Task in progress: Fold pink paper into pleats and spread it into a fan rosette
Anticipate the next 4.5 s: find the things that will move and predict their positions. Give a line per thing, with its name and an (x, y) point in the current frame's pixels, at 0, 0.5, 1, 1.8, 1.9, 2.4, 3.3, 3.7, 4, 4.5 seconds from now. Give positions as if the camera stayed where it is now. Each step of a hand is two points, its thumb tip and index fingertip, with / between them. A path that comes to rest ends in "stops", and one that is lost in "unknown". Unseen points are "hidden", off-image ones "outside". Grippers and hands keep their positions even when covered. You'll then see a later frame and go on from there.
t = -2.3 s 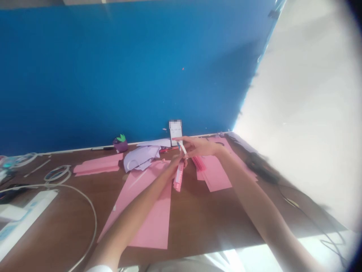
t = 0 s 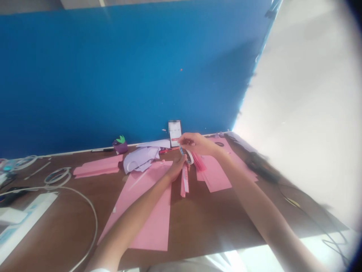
pleated pink paper strip with white tape: (184, 178) (185, 178) (185, 178) (185, 175) (185, 175) (185, 175) (189, 151) (185, 146) stops
roll of white double-sided tape: (187, 156) (189, 157) (190, 156) (182, 153) (183, 154) (183, 153) (197, 145) (195, 149) stops
left hand: (186, 154)/(188, 167) (186, 155)/(189, 167) (185, 154)/(188, 167) (182, 152)/(186, 162) (182, 152)/(186, 163) (182, 152)/(186, 163) (185, 151)/(182, 148) (181, 143)/(181, 141) (184, 143)/(182, 143) (184, 143)/(187, 143)
right hand: (183, 146)/(180, 145) (188, 146)/(182, 146) (188, 147)/(183, 143) (181, 148)/(176, 142) (180, 149)/(175, 143) (181, 148)/(178, 136) (190, 138)/(203, 143) (189, 144)/(202, 149) (188, 142)/(201, 147) (193, 143)/(201, 149)

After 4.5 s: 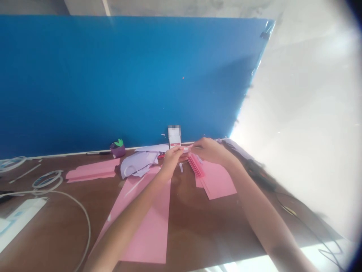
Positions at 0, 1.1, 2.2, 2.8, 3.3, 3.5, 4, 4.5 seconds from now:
right hand: (194, 149)/(202, 155) (193, 154)/(202, 160) (198, 155)/(201, 163) stops

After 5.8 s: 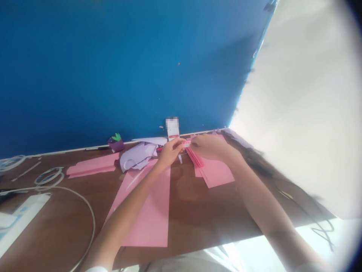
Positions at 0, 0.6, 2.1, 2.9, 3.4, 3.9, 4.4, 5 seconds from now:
pleated pink paper strip with white tape: (185, 144) (193, 157) (193, 146) (188, 145) (181, 158) (180, 154) (174, 150) (168, 144)
roll of white double-sided tape: hidden hidden (207, 128) (195, 132) (187, 131) (189, 129) (187, 131) (180, 138)
left hand: (184, 144)/(187, 142) (183, 148)/(184, 148) (192, 153)/(190, 155) (191, 144)/(191, 155) (186, 137)/(185, 148) (181, 135)/(185, 142) (170, 130)/(175, 137) (151, 128)/(162, 137)
right hand: (197, 146)/(200, 153) (196, 147)/(198, 153) (205, 128)/(208, 137) (192, 126)/(194, 132) (186, 130)/(187, 135) (186, 128)/(188, 135) (185, 133)/(181, 134) (174, 149)/(175, 134)

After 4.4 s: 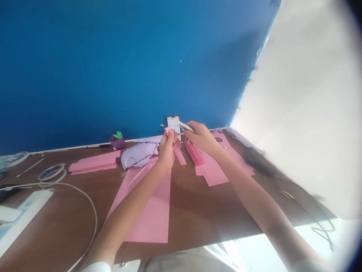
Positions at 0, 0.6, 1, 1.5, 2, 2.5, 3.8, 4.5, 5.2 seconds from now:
pleated pink paper strip with white tape: (176, 148) (169, 142) (169, 143) (167, 142) (165, 141) (169, 145) (169, 141) (172, 143) (173, 144)
roll of white double-sided tape: (188, 129) (181, 136) (180, 136) (179, 137) (186, 133) (186, 128) (178, 138) stops
left hand: (171, 128)/(177, 136) (153, 126)/(164, 136) (148, 125)/(161, 134) (139, 124)/(156, 134) (141, 121)/(158, 132) (167, 124)/(173, 128) (170, 130)/(180, 125) (172, 129)/(181, 126) (173, 128)/(183, 126)
right hand: (186, 132)/(183, 133) (175, 147)/(177, 133) (177, 147)/(175, 135) (177, 151)/(174, 140) (182, 132)/(182, 138) (183, 127)/(181, 130) (181, 137)/(181, 143) (180, 136)/(180, 143) (179, 136)/(178, 142)

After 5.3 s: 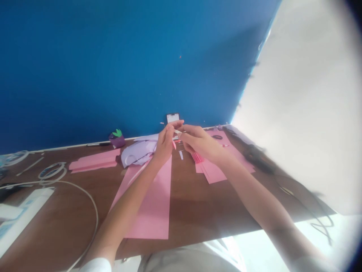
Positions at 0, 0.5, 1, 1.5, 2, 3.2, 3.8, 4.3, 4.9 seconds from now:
pleated pink paper strip with white tape: (173, 141) (175, 139) (170, 131) (165, 129) (160, 130) (157, 130) (157, 129) (156, 130) (147, 134)
roll of white double-sided tape: (179, 137) (183, 139) (190, 141) (192, 143) (192, 142) (189, 141) (189, 141) (188, 141) (183, 151)
left hand: (172, 125)/(183, 123) (165, 122)/(177, 119) (155, 120)/(167, 114) (142, 117)/(154, 115) (128, 112)/(142, 115) (124, 111)/(137, 116) (126, 110)/(138, 117) (124, 110)/(135, 120) (110, 114)/(118, 121)
right hand: (179, 133)/(177, 139) (180, 135)/(179, 141) (186, 132)/(190, 143) (186, 129)/(187, 136) (187, 130)/(185, 134) (185, 131)/(183, 138) (184, 131)/(183, 137) (184, 131)/(183, 140) (177, 138)/(173, 144)

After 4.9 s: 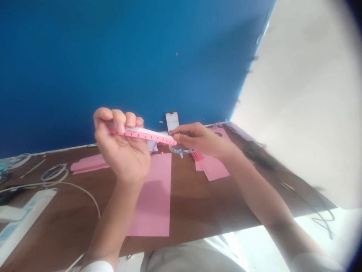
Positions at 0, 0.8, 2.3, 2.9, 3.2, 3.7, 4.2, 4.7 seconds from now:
pleated pink paper strip with white tape: (143, 134) (140, 131) (174, 139) (173, 142) (169, 147) (174, 161) (169, 156) (169, 153)
roll of white double-sided tape: (180, 150) (180, 148) (191, 132) (191, 130) (193, 132) (192, 133) (193, 130) (194, 133)
left hand: (104, 116)/(111, 123) (102, 109)/(116, 115) (182, 134)/(177, 143) (185, 136)/(177, 140) (188, 135)/(184, 137) (191, 138)/(190, 146) (187, 131)/(186, 141) (190, 137)/(189, 142)
right hand: (174, 137)/(171, 143) (176, 140)/(174, 142) (186, 130)/(181, 132) (187, 129)/(182, 129) (188, 129)/(182, 131) (188, 129)/(183, 133) (190, 129)/(187, 131) (192, 133)/(187, 135)

